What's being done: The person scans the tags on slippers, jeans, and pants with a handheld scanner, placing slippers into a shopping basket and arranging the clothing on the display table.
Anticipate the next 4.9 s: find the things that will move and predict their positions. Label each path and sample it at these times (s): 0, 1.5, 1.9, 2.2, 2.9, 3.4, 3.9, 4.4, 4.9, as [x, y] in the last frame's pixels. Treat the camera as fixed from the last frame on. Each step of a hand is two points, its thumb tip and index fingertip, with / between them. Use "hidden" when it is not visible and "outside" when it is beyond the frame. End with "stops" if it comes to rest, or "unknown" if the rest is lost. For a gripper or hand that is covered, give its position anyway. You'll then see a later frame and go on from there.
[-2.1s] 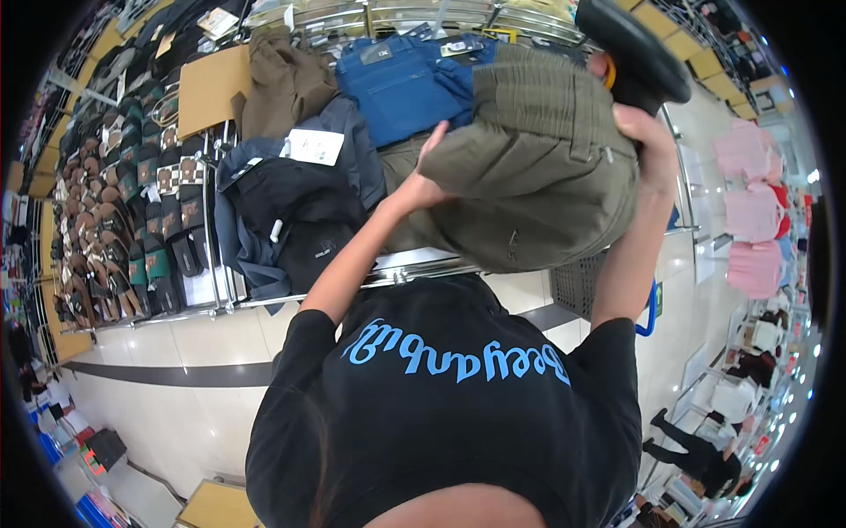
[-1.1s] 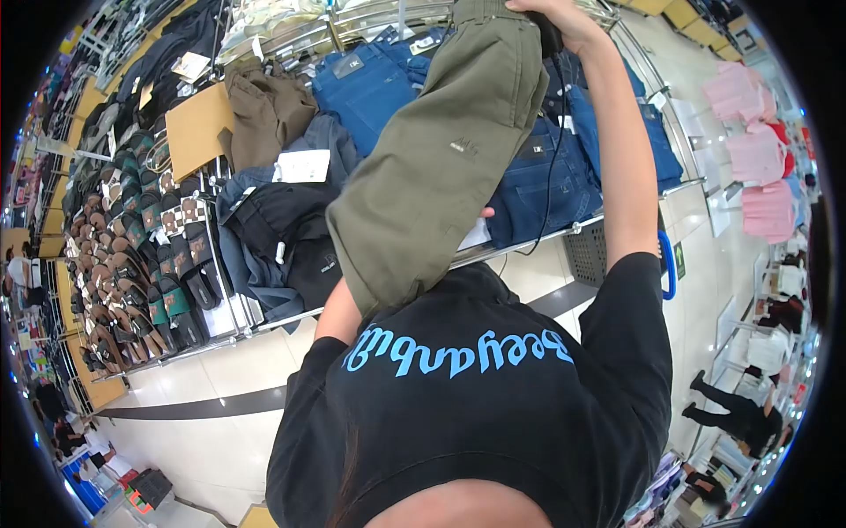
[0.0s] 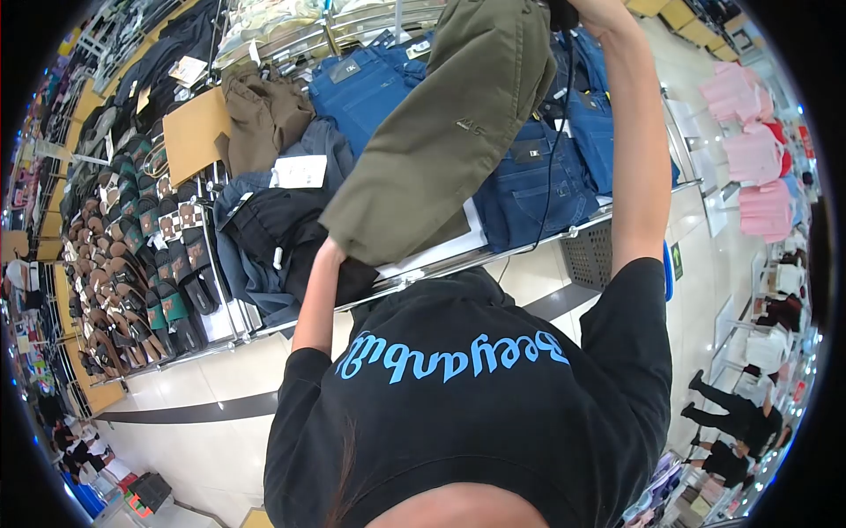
olive green pants: [443, 139] [419, 195] [380, 196] [359, 143] [374, 172] [368, 173] [374, 172] [376, 173] [370, 167]
black handheld barcode scanner: [562, 13] [473, 158] [543, 91] outside [454, 147] [458, 165] [460, 209] [539, 171] [504, 138]
left hand: [368, 206]/[373, 196] [403, 180]/[414, 194] [268, 205]/[281, 179] [197, 86]/[194, 76] [311, 220]/[316, 211] [280, 221]/[279, 212] [337, 255]/[326, 249] [285, 268]/[288, 267] [264, 191]/[263, 191]
right hand: outside [465, 185]/[469, 166] [538, 136]/[532, 105] outside [455, 166]/[453, 156] [452, 177]/[452, 175] [461, 219]/[453, 221] [538, 175]/[519, 168] [495, 150]/[493, 148]

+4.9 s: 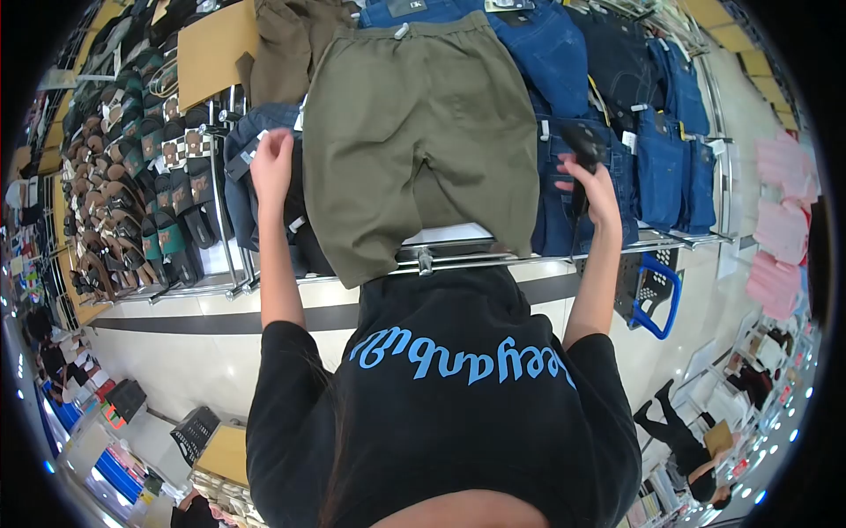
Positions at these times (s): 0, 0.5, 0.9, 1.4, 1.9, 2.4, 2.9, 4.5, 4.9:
olive green pants: [420, 132] [414, 129] [415, 122] [417, 119] [416, 110] [404, 143] [506, 167] [602, 51] [455, 200]
black handheld barcode scanner: [580, 152] [504, 94] [521, 16] [491, 24] [490, 20] [488, 106] [626, 186] [784, 113] [570, 278]
left hand: [288, 138]/[287, 136] [378, 133]/[376, 128] [382, 162]/[380, 161] [318, 50]/[312, 46] [328, 37]/[319, 39] [468, 137]/[466, 106] [461, 203]/[465, 155] unknown
right hand: [568, 162]/[564, 156] [491, 101]/[490, 101] [511, 20]/[505, 20] [481, 24]/[479, 26] [483, 22]/[471, 27] [478, 138]/[475, 108] [649, 196]/[620, 148] unknown

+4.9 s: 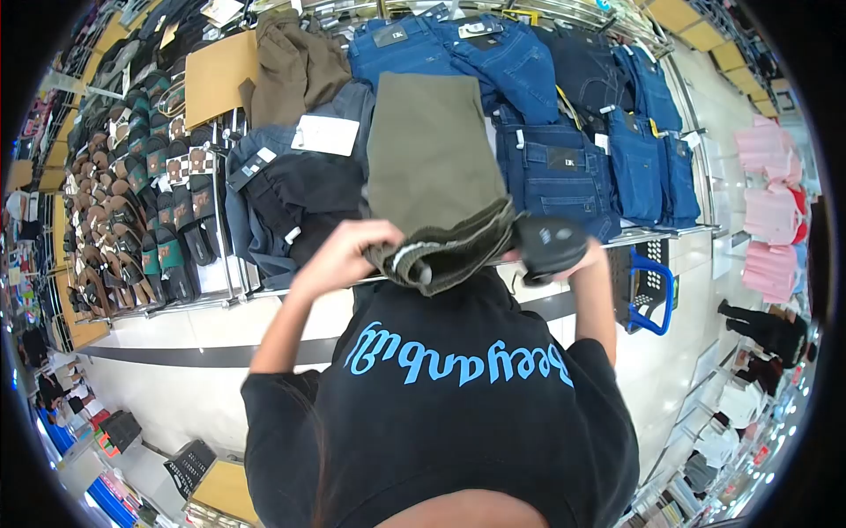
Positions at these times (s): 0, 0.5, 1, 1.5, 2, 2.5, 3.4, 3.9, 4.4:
olive green pants: [434, 185] [445, 171] [443, 172] [445, 152] [444, 150] [441, 150] [440, 72] [432, 137] [429, 150]
black handheld barcode scanner: [549, 247] [508, 144] [501, 167] [446, 181] [447, 188] [492, 164] [555, 68] [568, 97] [525, 188]
left hand: [385, 257]/[399, 243] [407, 143]/[404, 125] [385, 199]/[376, 184] [410, 207]/[383, 196] [435, 207]/[430, 197] [457, 198]/[472, 180] [386, 61]/[403, 62] [374, 102]/[384, 111] [391, 171]/[372, 144]
right hand: [554, 288]/[517, 236] [505, 150]/[486, 143] [494, 166]/[485, 169] [439, 184]/[429, 185] [444, 200]/[433, 191] [481, 189]/[483, 180] [567, 53]/[545, 41] [570, 87]/[549, 80] [518, 194]/[508, 191]

